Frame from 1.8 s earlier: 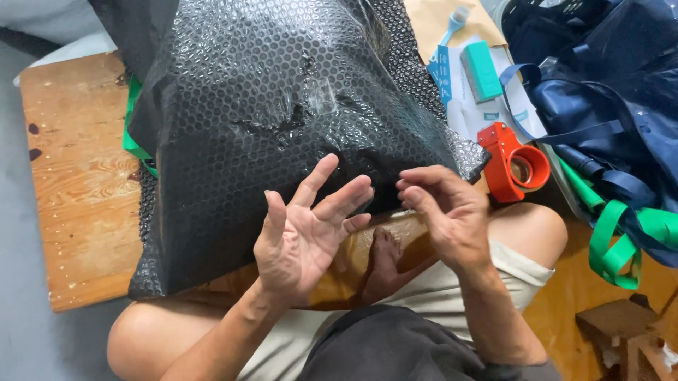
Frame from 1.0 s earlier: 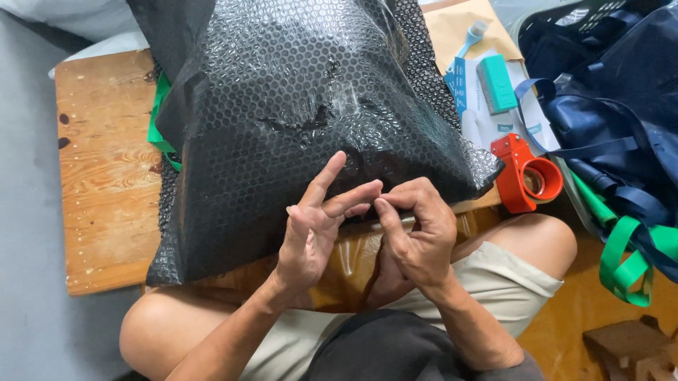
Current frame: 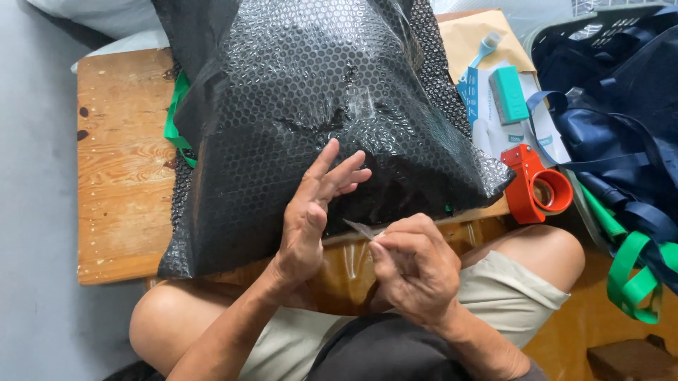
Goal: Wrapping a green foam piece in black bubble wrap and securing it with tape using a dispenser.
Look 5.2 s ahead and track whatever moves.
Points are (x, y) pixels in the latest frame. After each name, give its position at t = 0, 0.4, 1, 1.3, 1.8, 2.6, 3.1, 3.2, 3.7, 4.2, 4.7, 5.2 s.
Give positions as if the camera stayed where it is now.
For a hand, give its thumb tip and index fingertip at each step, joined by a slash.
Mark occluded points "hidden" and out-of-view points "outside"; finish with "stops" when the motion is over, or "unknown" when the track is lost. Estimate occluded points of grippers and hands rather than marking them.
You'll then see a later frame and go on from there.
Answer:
black bubble-wrapped package: (331, 114) (331, 114) (302, 114) (303, 112) (302, 113) (304, 112) (306, 112) (305, 113) stops
piece of clear tape: (360, 229) (359, 169) (303, 117) (278, 110) (278, 120) (282, 122) stops
left hand: (316, 211)/(332, 146) (273, 149)/(252, 112) (270, 134)/(257, 124) (271, 128)/(262, 128) (272, 123)/(264, 129) (264, 119)/(263, 127) (281, 130)/(242, 111) (281, 130)/(240, 111) (280, 127)/(241, 108) (279, 109)/(243, 110) (279, 112)/(246, 112) (268, 109)/(243, 113)
right hand: (374, 244)/(382, 238) (382, 174)/(382, 169) (323, 119)/(329, 115) (294, 111)/(304, 109) (286, 116)/(301, 116) (287, 124)/(299, 116) (277, 121)/(292, 67) (273, 119)/(295, 61) (290, 105)/(300, 45) (283, 106)/(300, 54) (286, 160)/(286, 82) (300, 172)/(305, 122)

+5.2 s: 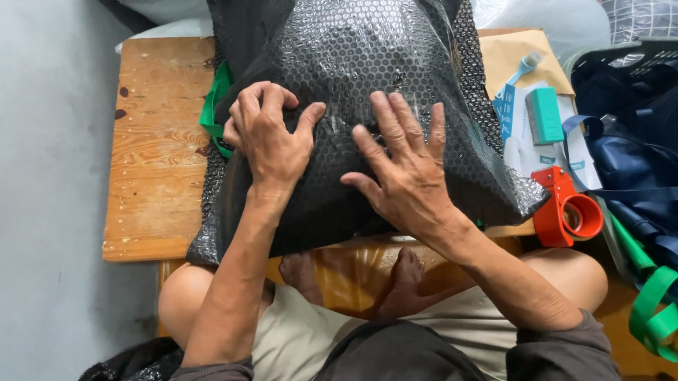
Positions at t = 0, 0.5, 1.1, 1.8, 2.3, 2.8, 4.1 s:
black bubble-wrapped package: (347, 114) (353, 115) (356, 117) (357, 117) (358, 117) (361, 118) (355, 119)
left hand: (320, 107)/(295, 108) (355, 161)/(348, 130) (357, 162)/(324, 113) (358, 162)/(324, 114) (358, 160)/(315, 109) (361, 162)/(339, 119) (386, 209)/(360, 163)
right hand: (344, 172)/(357, 123) (360, 164)/(392, 111) (358, 164)/(398, 107) (358, 166)/(402, 107) (357, 170)/(424, 98) (358, 169)/(409, 107) (447, 171)/(499, 125)

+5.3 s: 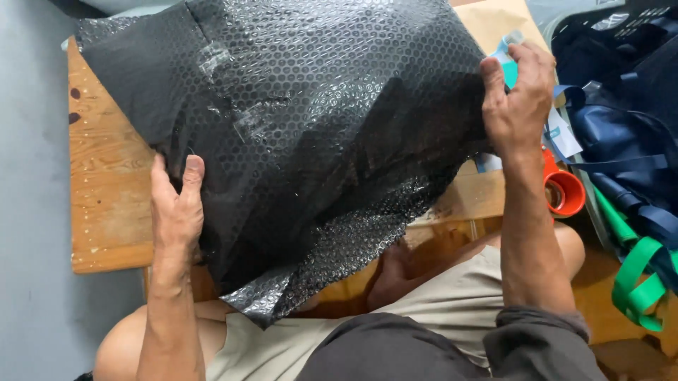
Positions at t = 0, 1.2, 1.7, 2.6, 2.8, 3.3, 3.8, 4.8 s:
black bubble-wrapped package: (307, 127) (308, 115) (294, 110) (282, 129) (277, 129) (280, 128) (289, 126) (298, 143)
left hand: (196, 161)/(163, 156) (159, 125)/(152, 99) (198, 164)/(147, 118) (246, 179)/(202, 164) (244, 180)/(206, 166) (267, 196)/(245, 183) (257, 189)/(251, 182) (324, 191)/(313, 183)
right hand: (474, 68)/(499, 55) (460, 90)/(465, 67) (421, 144)/(457, 71) (307, 190)/(304, 182) (303, 189)/(302, 181) (308, 193)/(303, 178) (340, 174)/(343, 165) (437, 193)/(442, 185)

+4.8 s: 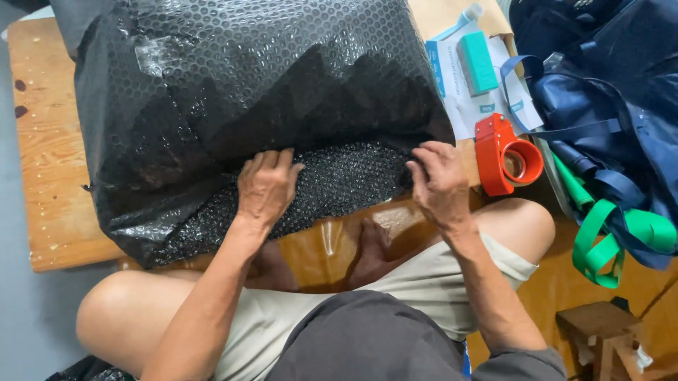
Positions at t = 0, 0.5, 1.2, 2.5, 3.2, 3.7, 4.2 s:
black bubble-wrapped package: (260, 106) (264, 102) (270, 115) stops
red tape dispenser: (505, 157) (505, 157) (504, 177) (369, 242) (368, 248) stops
left hand: (299, 164)/(287, 157) (303, 164)/(289, 148) (333, 170)/(323, 156) (349, 203)/(345, 190) (342, 197)/(338, 185) stops
right hand: (409, 159)/(413, 151) (393, 145)/(401, 131) (494, 184)/(525, 168) (356, 271)/(371, 250) (356, 275)/(366, 261) stops

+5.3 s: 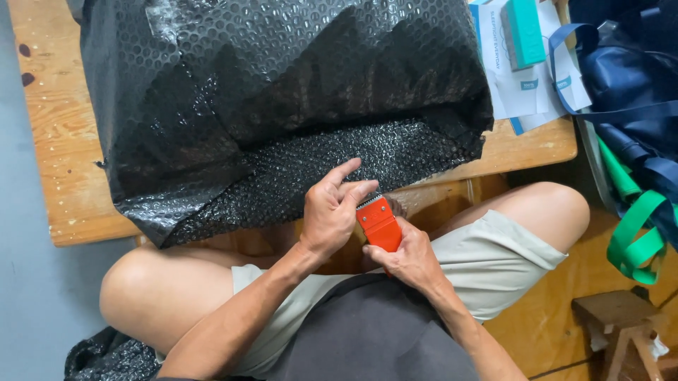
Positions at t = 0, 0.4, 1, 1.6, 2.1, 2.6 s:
red tape dispenser: (379, 224) (393, 229) (519, 177) (552, 115) (566, 127) (566, 127)
piece of clear tape: (367, 194) (379, 194) (404, 194) (390, 183) (390, 187) (397, 190)
left hand: (366, 188)/(358, 161) (406, 225)/(403, 191) (408, 232)/(395, 179) (307, 160)/(374, 148) (318, 166)/(376, 152) (337, 179)/(381, 153)
right hand: (367, 253)/(377, 236) (367, 244)/(379, 231) (476, 188)/(512, 187) (516, 129)/(564, 117) (406, 184)/(398, 178) (404, 185)/(402, 190)

